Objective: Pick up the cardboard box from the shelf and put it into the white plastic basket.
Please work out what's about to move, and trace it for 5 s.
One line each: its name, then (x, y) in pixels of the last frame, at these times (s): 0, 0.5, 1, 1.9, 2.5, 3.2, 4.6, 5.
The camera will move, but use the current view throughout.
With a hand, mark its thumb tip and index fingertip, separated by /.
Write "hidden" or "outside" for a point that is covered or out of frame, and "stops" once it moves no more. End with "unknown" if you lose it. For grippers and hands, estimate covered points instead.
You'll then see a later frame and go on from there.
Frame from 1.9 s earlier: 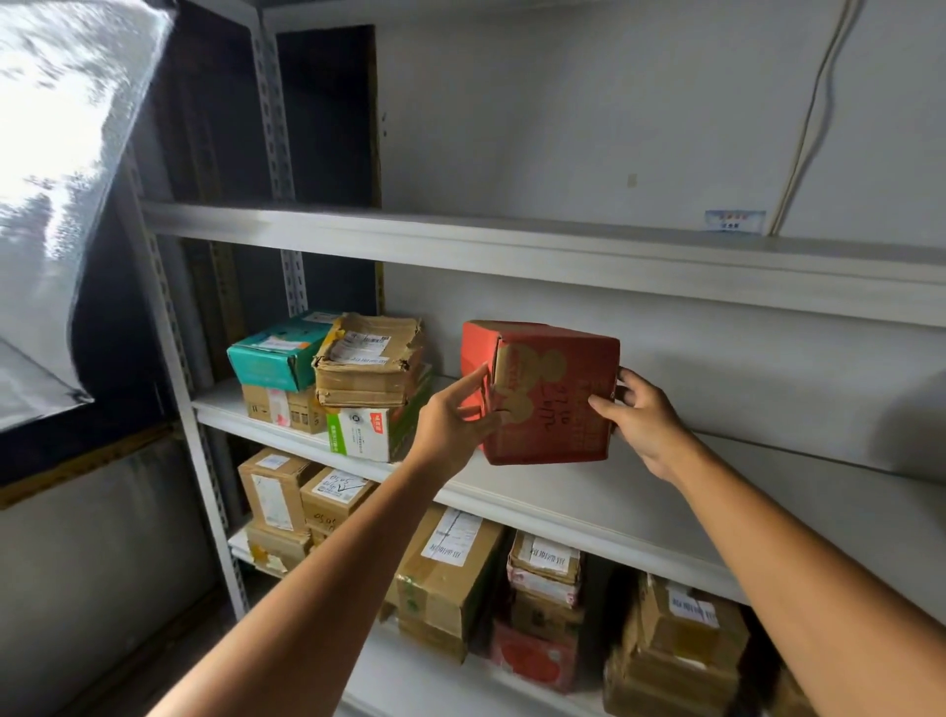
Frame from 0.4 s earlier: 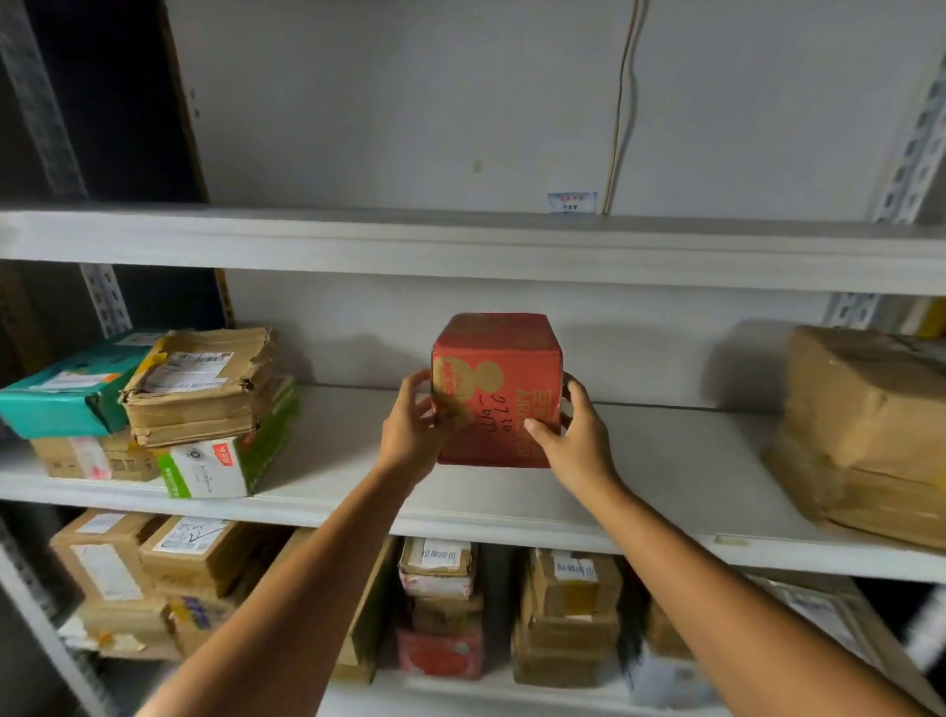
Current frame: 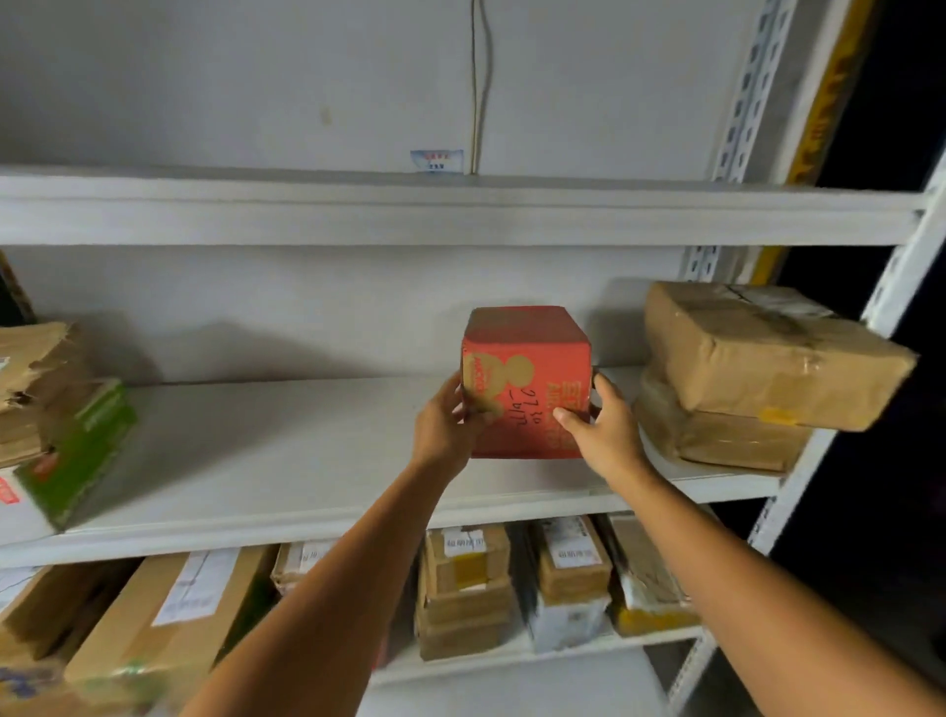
red cardboard box: (526, 384) (568, 398) (575, 407) hidden hidden hidden hidden hidden
worn cardboard box with yellow tape: (37, 392) (37, 392) (37, 392) (13, 399) (0, 394) outside hidden hidden
left hand: (496, 417)/(482, 379) (524, 431)/(508, 398) (336, 483)/(324, 455) outside outside outside unknown
right hand: (556, 408)/(572, 374) (600, 443)/(611, 423) (468, 501)/(470, 465) (5, 366)/(72, 342) outside/(10, 377) outside unknown

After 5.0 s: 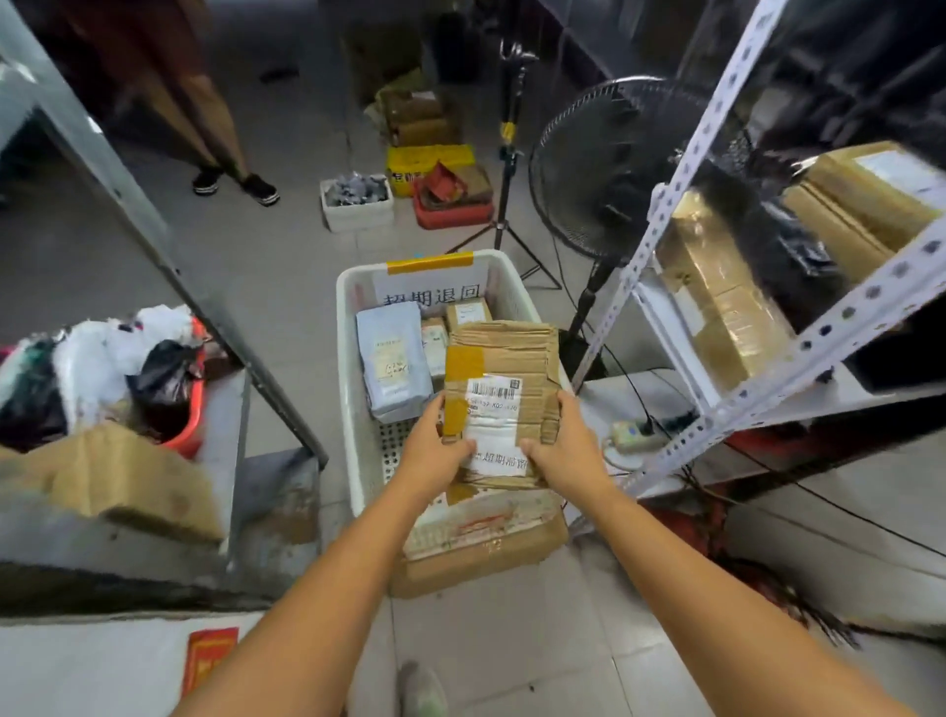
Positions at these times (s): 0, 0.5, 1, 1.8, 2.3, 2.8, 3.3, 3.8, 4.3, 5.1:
worn cardboard box with yellow tape: (501, 404) (459, 419) (441, 453) (447, 444) stops
left hand: (474, 445)/(457, 389) (450, 457)/(438, 417) (432, 485)/(415, 451) (438, 460)/(430, 447) (462, 371)/(458, 355) (824, 432)/(812, 398) outside unknown
right hand: (523, 443)/(538, 396) (476, 442)/(483, 403) (460, 472)/(468, 441) (474, 450)/(474, 432) (551, 377)/(563, 364) outside unknown

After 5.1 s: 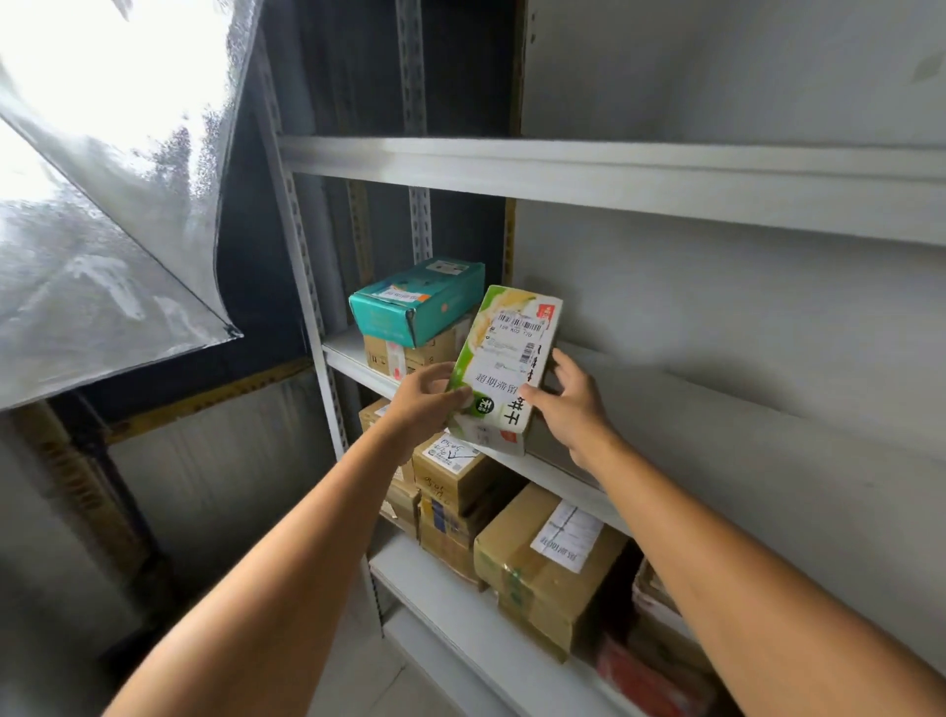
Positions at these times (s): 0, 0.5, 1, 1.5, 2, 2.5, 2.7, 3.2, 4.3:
green and white carton: (504, 367) (441, 462) outside hidden hidden hidden hidden hidden hidden
left hand: (472, 394)/(464, 370) (438, 545)/(364, 471) outside unknown
right hand: (522, 392)/(532, 354) (477, 491)/(477, 410) outside unknown

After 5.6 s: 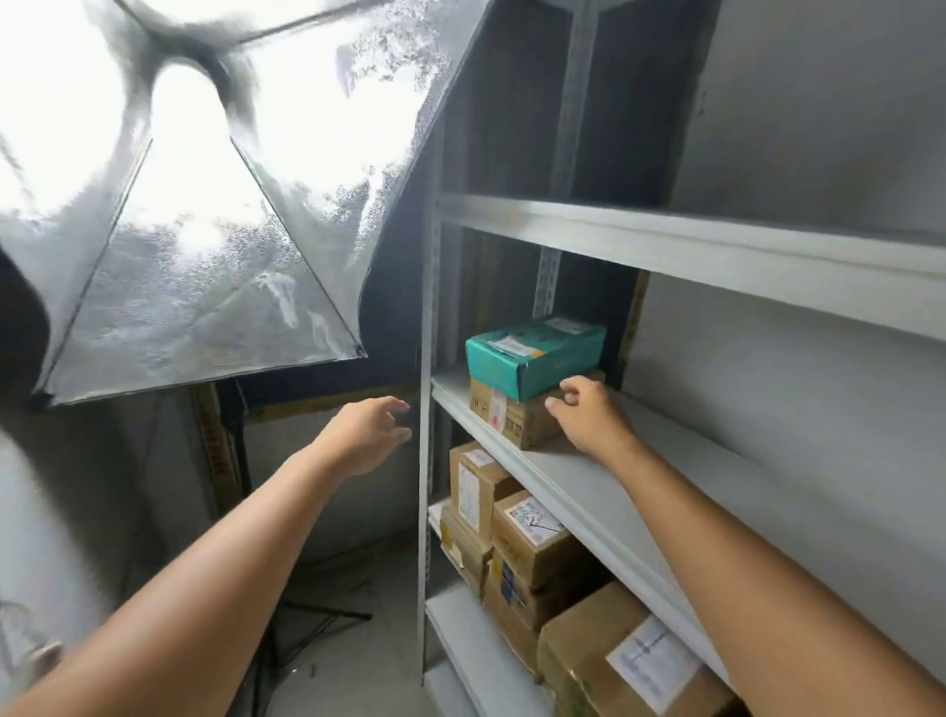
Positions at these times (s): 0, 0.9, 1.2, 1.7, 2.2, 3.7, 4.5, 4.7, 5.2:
teal box: (535, 355) (527, 338) (498, 357) (308, 546) outside hidden hidden hidden hidden
left hand: (410, 428)/(408, 405) (487, 351)/(481, 334) (460, 381)/(451, 358) (256, 592)/(235, 534) outside unknown
right hand: (545, 400)/(557, 386) (541, 351)/(565, 334) (517, 375)/(540, 350) (346, 589)/(367, 496) outside unknown

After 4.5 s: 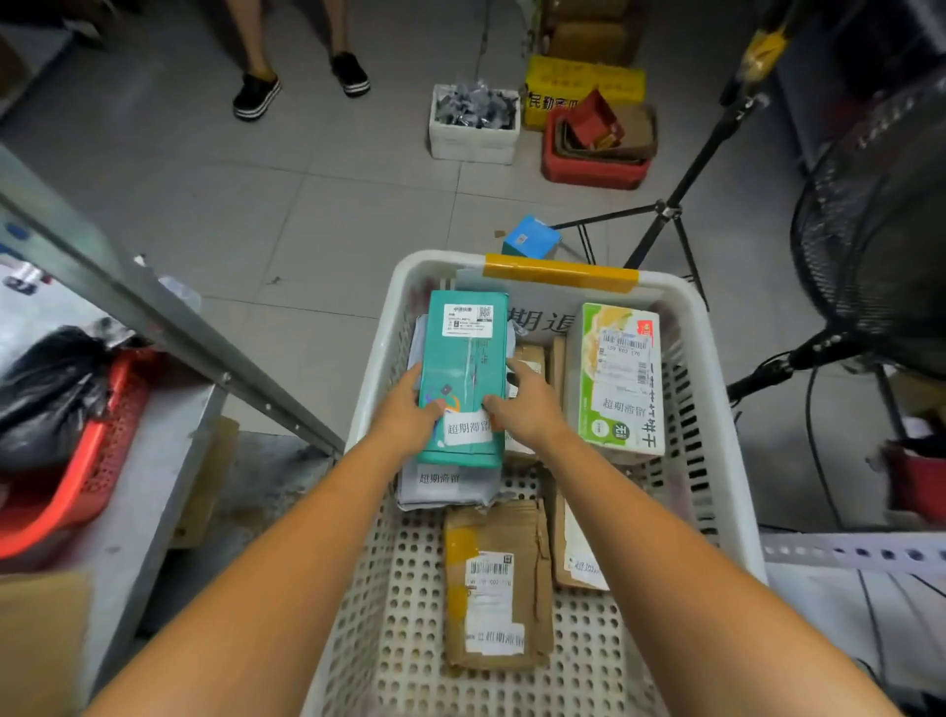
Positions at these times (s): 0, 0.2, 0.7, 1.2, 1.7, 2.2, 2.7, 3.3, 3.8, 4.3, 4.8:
teal box: (464, 377) (466, 410) (466, 410) (466, 410) hidden hidden hidden hidden hidden hidden hidden
left hand: (441, 403)/(428, 363) (442, 394)/(434, 366) outside/(934, 420) unknown
right hand: (488, 399)/(495, 362) (530, 394)/(544, 361) unknown

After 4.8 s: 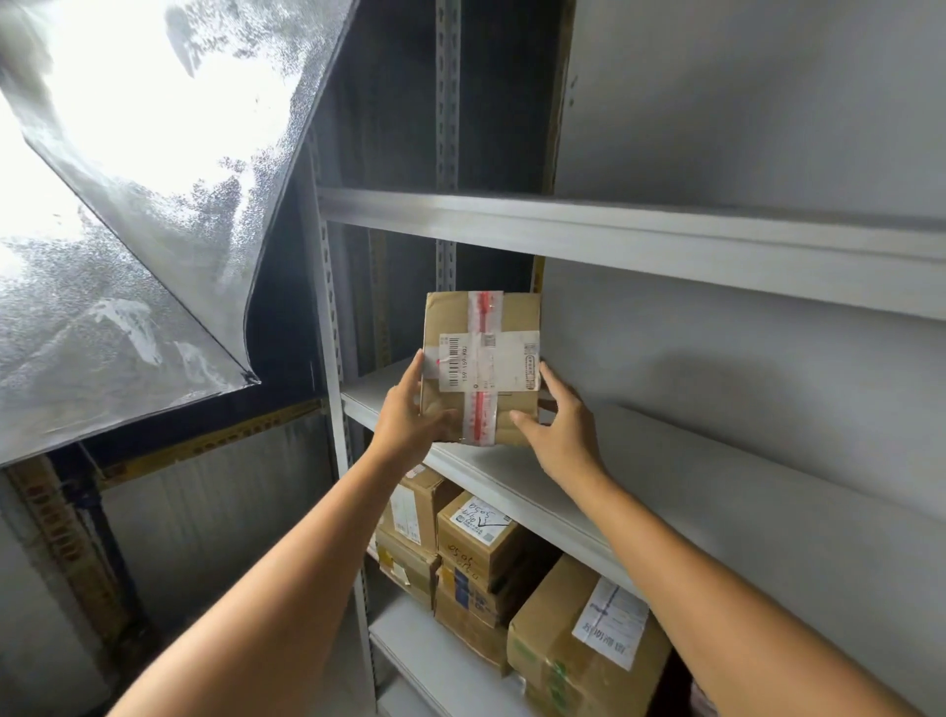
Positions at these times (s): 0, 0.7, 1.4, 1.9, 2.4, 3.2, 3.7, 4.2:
cardboard box with pink and white tape: (482, 367) (518, 380) (491, 406) stops
left hand: (463, 409)/(440, 349) (493, 396)/(468, 364) (458, 407)/(445, 389) (458, 610)/(451, 574) outside outside outside outside
right hand: (513, 414)/(540, 359) (545, 395)/(556, 370) (534, 417)/(550, 415) (579, 617)/(584, 576) outside outside unknown

